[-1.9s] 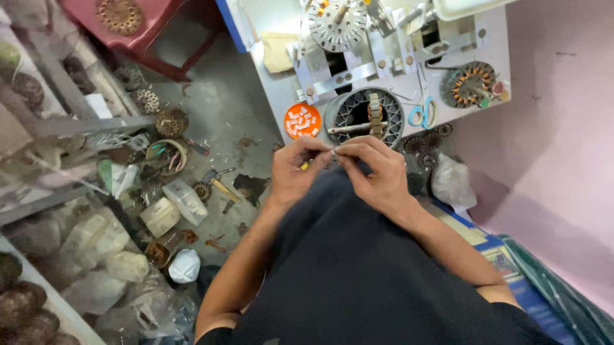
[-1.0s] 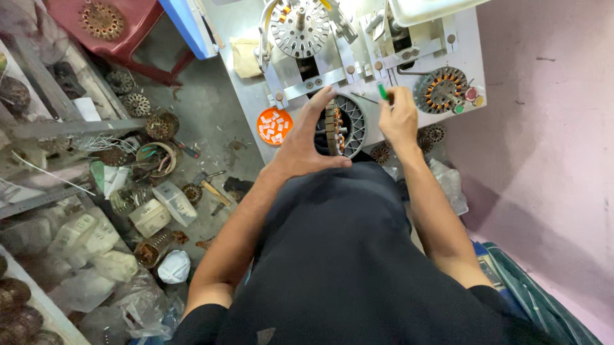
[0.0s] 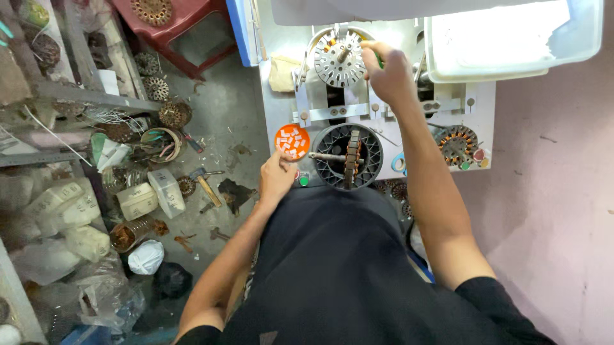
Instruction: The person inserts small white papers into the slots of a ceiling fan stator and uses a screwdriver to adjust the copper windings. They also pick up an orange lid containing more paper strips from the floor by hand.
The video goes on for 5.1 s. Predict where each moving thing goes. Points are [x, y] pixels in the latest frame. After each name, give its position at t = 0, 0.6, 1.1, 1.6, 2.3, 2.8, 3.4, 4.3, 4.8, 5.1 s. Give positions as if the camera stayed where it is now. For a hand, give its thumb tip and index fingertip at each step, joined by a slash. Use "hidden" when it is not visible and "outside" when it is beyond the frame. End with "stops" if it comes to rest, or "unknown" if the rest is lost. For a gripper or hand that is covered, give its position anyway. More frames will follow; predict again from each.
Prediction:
green-handled screwdriver: [378, 58] [358, 37] hidden hidden [383, 126] [389, 131] [386, 115] [446, 151] [416, 177] [405, 184]
left hand: [294, 163]/[288, 159] [290, 165]/[280, 159] [342, 80]/[336, 52] [344, 80]/[341, 56] [298, 155]/[290, 153] [301, 171]/[297, 156] [309, 175]/[298, 160] [330, 146]/[324, 126] [350, 166]/[370, 141] [355, 167]/[368, 146]
right hand: [367, 52]/[361, 45] [344, 29]/[349, 31] [348, 20]/[346, 13] [335, 21]/[339, 11] [380, 129]/[381, 123] [391, 136]/[395, 134] [371, 109]/[372, 108] [434, 148]/[453, 124] [396, 173]/[443, 168] [385, 179]/[431, 176]

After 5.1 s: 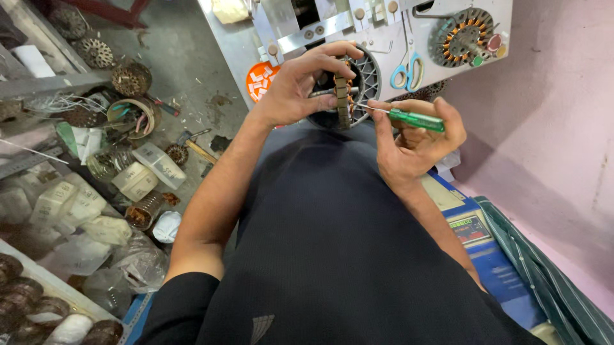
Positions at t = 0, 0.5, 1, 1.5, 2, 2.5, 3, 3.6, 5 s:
green-handled screwdriver: [405, 117] [384, 98] [392, 80] [379, 92] [462, 82] [446, 93] [450, 104] [378, 134] [376, 117]
small white paper strip: hidden hidden hidden hidden hidden hidden [272, 87] [334, 123] [350, 96]
left hand: [339, 109]/[350, 77] [335, 103]/[349, 75] [338, 95]/[348, 74] [340, 94]/[351, 73] [264, 94]/[260, 85] [276, 97]/[272, 93] [272, 86]/[265, 85] [330, 126]/[325, 117] [339, 104]/[348, 71]
right hand: [379, 114]/[439, 101] [364, 99]/[394, 88] [370, 84]/[415, 56] [363, 89]/[387, 78] [436, 81]/[501, 68] [419, 89]/[472, 77] [424, 98]/[453, 76] [341, 125]/[344, 115] [353, 100]/[356, 92]

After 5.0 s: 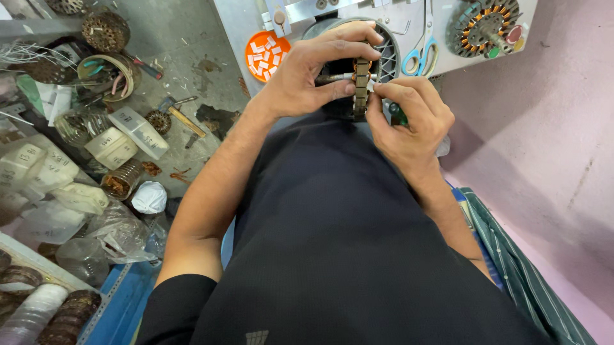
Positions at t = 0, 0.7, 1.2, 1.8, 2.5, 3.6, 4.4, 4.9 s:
green-handled screwdriver: [398, 114] [410, 87] [417, 69] [427, 71] [421, 129] [457, 91] [517, 81] [477, 84]
copper-wound fan stator with shaft: [362, 84] [357, 84] [355, 89] [355, 87] [380, 88] [378, 86] [367, 82] [367, 82]
left hand: [358, 94]/[373, 57] [354, 86]/[371, 55] [354, 95]/[374, 58] [354, 96]/[370, 52] [362, 92]/[382, 47] [357, 83]/[376, 59] [311, 55]/[303, 44] [266, 63]/[262, 54]
right hand: [374, 91]/[381, 84] [375, 94]/[375, 81] [373, 91]/[382, 77] [405, 83]/[429, 32] [398, 114]/[456, 138] [423, 86]/[481, 94] [479, 72]/[555, 81] [451, 84]/[508, 74]

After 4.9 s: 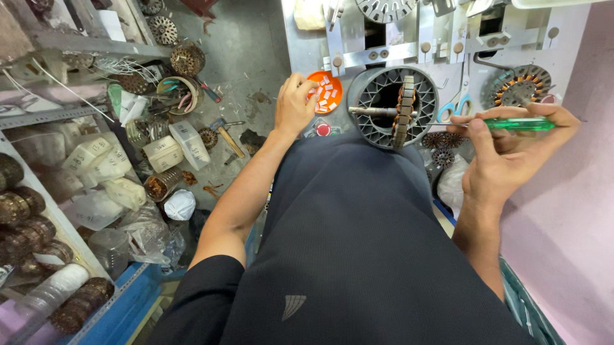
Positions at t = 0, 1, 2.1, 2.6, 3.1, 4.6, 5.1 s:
green-handled screwdriver: [501, 124] [435, 145] [440, 141] [426, 138] [451, 122] [471, 143] [440, 150]
small white paper strip: hidden [396, 127] [412, 118] [411, 114] [410, 119] hidden hidden
left hand: [316, 96]/[314, 88] [382, 123]/[389, 114] [397, 119]/[417, 91] [397, 114]/[414, 93] [397, 119]/[415, 94] [404, 142]/[421, 79] [401, 123]/[421, 95]
right hand: [477, 122]/[529, 118] [405, 134]/[411, 124] [417, 123]/[424, 116] [412, 121]/[415, 114] [415, 125]/[416, 110] [444, 136]/[513, 141] [422, 136]/[454, 160]

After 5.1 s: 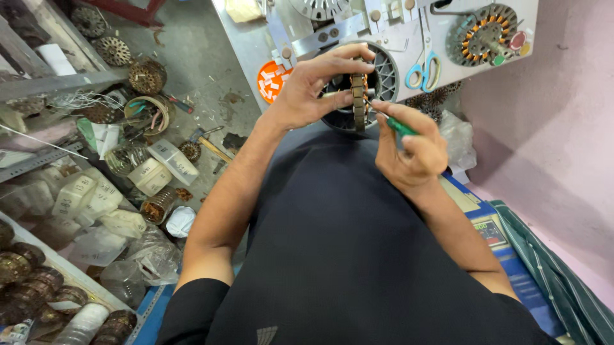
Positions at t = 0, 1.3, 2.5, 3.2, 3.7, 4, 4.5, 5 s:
green-handled screwdriver: [396, 125] [449, 107] [470, 110] [441, 66] outside outside hidden hidden
copper-wound fan stator with shaft: [359, 96] [346, 98] stops
left hand: [355, 101]/[368, 68] [323, 16]/outside [302, 14]/outside [247, 49]/[238, 37] outside outside outside outside
right hand: [377, 112]/[409, 134] [419, 99]/[480, 106] [443, 102]/[502, 112] [422, 58]/[421, 42] outside outside outside [297, 4]/outside

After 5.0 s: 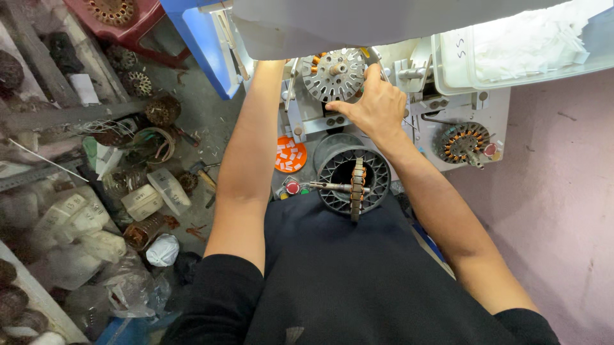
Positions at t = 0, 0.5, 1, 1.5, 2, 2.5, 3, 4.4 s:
green-handled screwdriver: hidden hidden [479, 276] outside [496, 268] [451, 224] [423, 244] [399, 236]
copper-wound fan stator with shaft: [357, 188] [357, 188] [357, 188] [357, 188] [357, 188] [357, 188] [365, 206] [364, 209]
left hand: [298, 1]/[297, 5] [282, 96]/[277, 100] [303, 190]/[294, 173] [307, 205]/[304, 194] [309, 206]/[302, 194] [342, 208]/[337, 193] [360, 221]/[380, 199] [352, 207]/[359, 189]
right hand: [327, 106]/[367, 81] [347, 108]/[370, 78] [423, 270]/[449, 243] outside [459, 274]/[513, 249] [458, 222]/[478, 212] [400, 234]/[452, 244] [386, 226]/[412, 241]

